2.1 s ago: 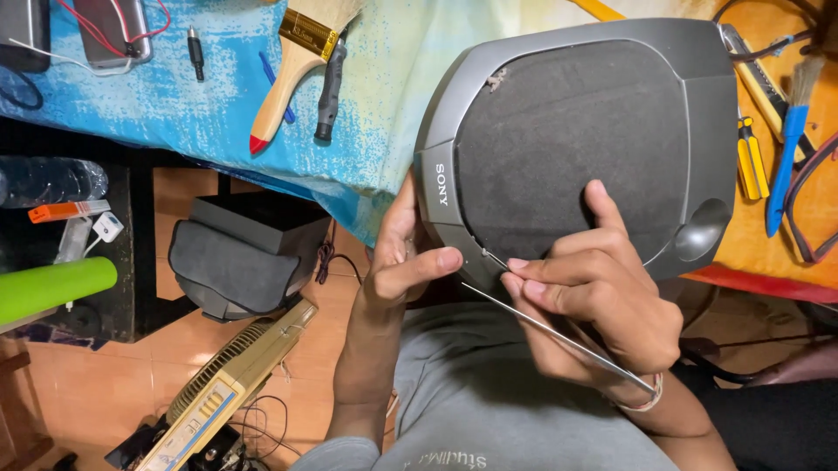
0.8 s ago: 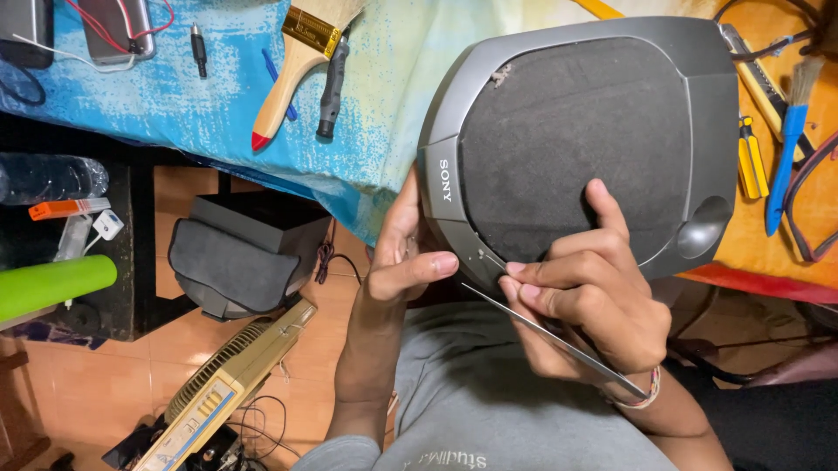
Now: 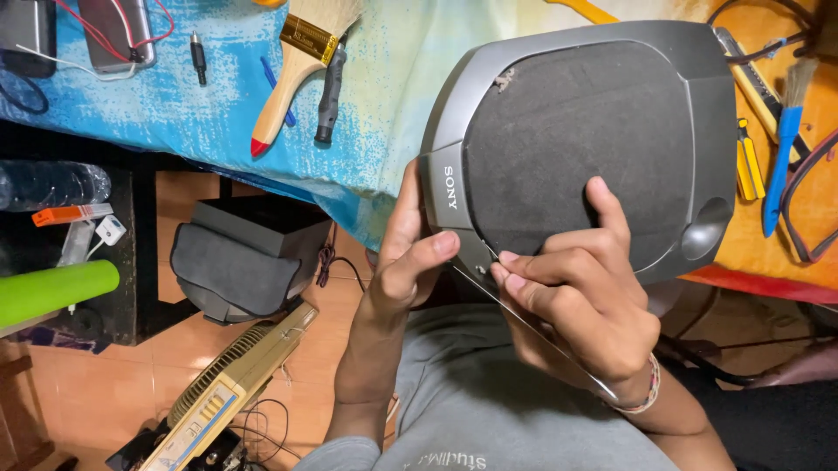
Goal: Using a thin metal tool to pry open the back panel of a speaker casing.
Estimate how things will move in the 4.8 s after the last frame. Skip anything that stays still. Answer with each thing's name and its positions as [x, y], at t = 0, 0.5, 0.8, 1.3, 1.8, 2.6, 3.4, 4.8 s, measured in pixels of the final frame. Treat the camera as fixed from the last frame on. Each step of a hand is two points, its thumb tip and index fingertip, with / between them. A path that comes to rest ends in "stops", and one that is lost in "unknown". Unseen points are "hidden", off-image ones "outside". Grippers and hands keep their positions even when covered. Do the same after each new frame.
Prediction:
long metal tweezers: [537, 328] [552, 333] [528, 312] [545, 330] [517, 329] [514, 319] [511, 325] [499, 319]
left hand: [452, 232]/[456, 148] [440, 225]/[447, 148] [438, 221]/[446, 144] [438, 213]/[435, 147] [412, 201]/[433, 151] [415, 201]/[434, 155] stops
right hand: [499, 266]/[516, 294] [506, 272]/[534, 305] [495, 258]/[510, 282] [502, 269]/[522, 296] [477, 273]/[498, 290] [483, 265]/[500, 286] [476, 270]/[492, 290] [475, 262]/[492, 284]

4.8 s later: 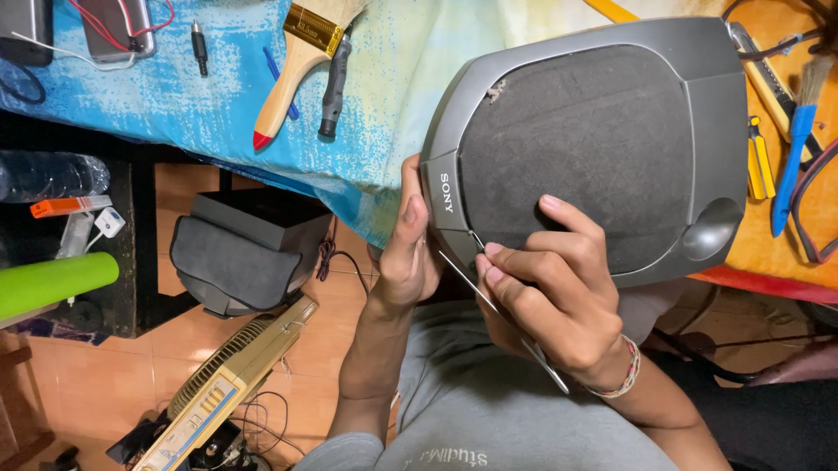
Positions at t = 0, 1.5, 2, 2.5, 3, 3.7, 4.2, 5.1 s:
grey Sony speaker: [583, 152] [589, 150] [592, 144] [584, 136] [589, 139] [588, 138] [577, 139] [576, 134]
long metal tweezers: [507, 319] [557, 347] [536, 342] [551, 326] [529, 337] [562, 341] [587, 256] [557, 202]
left hand: [420, 198]/[444, 153] [431, 200]/[445, 182] [434, 227]/[435, 163] [420, 215]/[425, 165] [432, 227]/[433, 172] [429, 221]/[430, 170] [419, 205]/[422, 155] [416, 199]/[426, 152]
right hand: [482, 261]/[499, 284] [506, 280]/[534, 307] [491, 269]/[515, 302] [487, 261]/[517, 287] [472, 266]/[497, 285] [510, 294]/[523, 300] [570, 283]/[567, 244] [507, 218]/[544, 177]

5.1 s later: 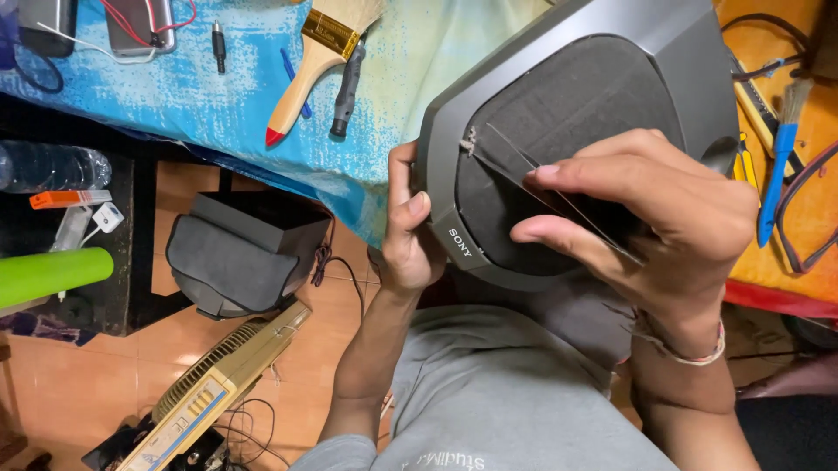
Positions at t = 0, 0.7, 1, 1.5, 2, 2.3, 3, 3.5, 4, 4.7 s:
grey Sony speaker: [576, 141] [579, 144] [577, 140] [563, 120] [570, 128] [574, 134] [576, 136] [571, 137] [566, 137] [568, 130]
long metal tweezers: [559, 200] [577, 199] [572, 234] [513, 279] [555, 298] [560, 298] [550, 307] [523, 314] [503, 294] [524, 293]
left hand: [423, 198]/[433, 154] [430, 210]/[438, 160] [428, 197]/[436, 150] [414, 156]/[436, 119] [420, 172]/[436, 126] [425, 181]/[434, 133] [425, 185]/[433, 134] [420, 185]/[432, 138] [445, 244]/[432, 127] [430, 208]/[429, 138]
right hand: [511, 214]/[548, 176] [531, 181]/[550, 176] [520, 221]/[539, 220] [477, 290]/[491, 267] [522, 294]/[526, 282] [540, 288]/[548, 269] [533, 292]/[531, 277] [513, 314]/[514, 301] [489, 291]/[488, 276] [508, 285]/[510, 270]

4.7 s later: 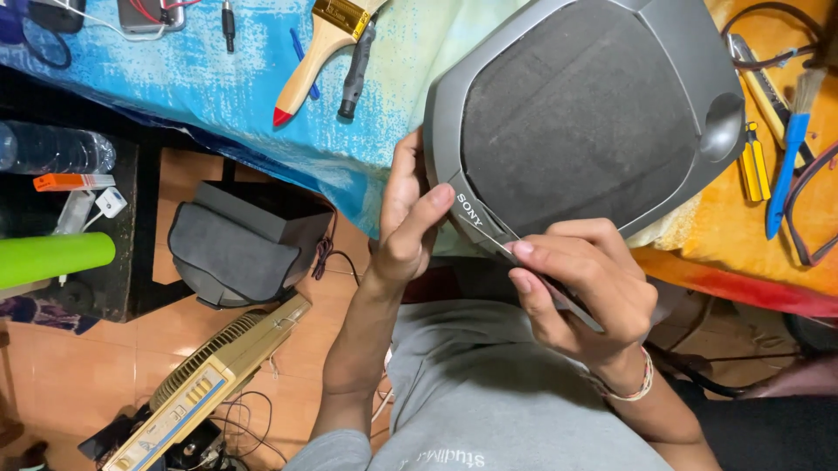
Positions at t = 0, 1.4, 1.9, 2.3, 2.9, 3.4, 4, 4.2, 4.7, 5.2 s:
grey Sony speaker: [581, 113] [577, 112] [558, 102] [555, 104] [556, 112] [552, 107] [551, 88] [548, 78] [542, 74] [537, 78]
long metal tweezers: [534, 275] [547, 290] [625, 276] [609, 265] [665, 259] [752, 237] [752, 206] [727, 210] [699, 198] [709, 198]
left hand: [440, 190]/[439, 121] [443, 191]/[426, 122] [425, 151]/[423, 92] [421, 150]/[423, 97] [423, 161]/[420, 106] [419, 150]/[421, 101] [415, 113]/[423, 62] [414, 92]/[430, 43] [409, 89]/[426, 39] [405, 86]/[425, 43]
right hand: [518, 266]/[520, 251] [530, 245]/[523, 238] [574, 236]/[573, 232] [565, 230]/[562, 229] [608, 223]/[611, 229] [655, 200]/[648, 200] [672, 168]/[671, 181] [659, 169]/[657, 183] [636, 164]/[638, 168] [642, 170]/[640, 179]

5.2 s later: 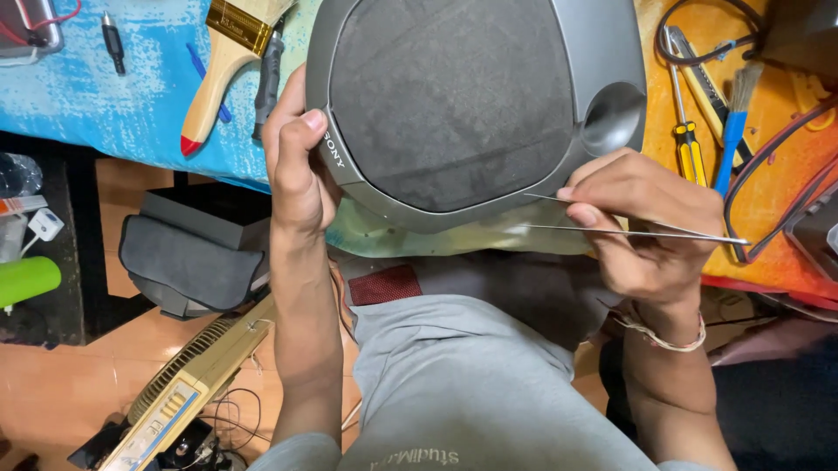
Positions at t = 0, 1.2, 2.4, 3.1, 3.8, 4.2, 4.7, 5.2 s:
grey Sony speaker: [465, 92] [470, 120] [490, 133] [490, 133] [489, 131] [492, 132] [492, 141] [495, 146]
long metal tweezers: [635, 230] [496, 300] [492, 336] [522, 339] [521, 333] [501, 342] [505, 342] [508, 344]
left hand: [318, 113]/[341, 57] [330, 185]/[328, 125] [364, 228]/[343, 156] [373, 244]/[328, 143] [373, 243]/[334, 153] [374, 246]/[339, 160] [374, 252]/[341, 176] [375, 249]/[347, 190]
right hand: [569, 201]/[570, 207] [449, 261]/[449, 258] [443, 288]/[445, 283] [476, 298]/[491, 299] [480, 296]/[486, 291] [463, 290]/[469, 288] [468, 299]/[474, 300] [465, 301]/[469, 300]

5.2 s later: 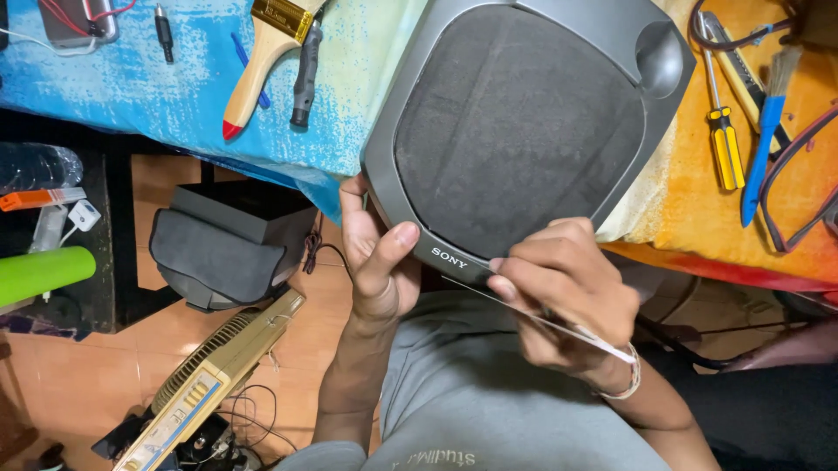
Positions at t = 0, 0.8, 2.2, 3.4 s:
grey Sony speaker: [525, 128] [545, 134] [517, 122] [525, 128]
long metal tweezers: [541, 317] [515, 325] [517, 310] [513, 311]
left hand: [405, 229]/[378, 174] [418, 235]/[397, 165] [407, 229]/[383, 159] [405, 218]/[400, 147]
right hand: [498, 274]/[501, 274] [477, 264]/[481, 267] [490, 263]/[493, 267] [479, 259]/[488, 268]

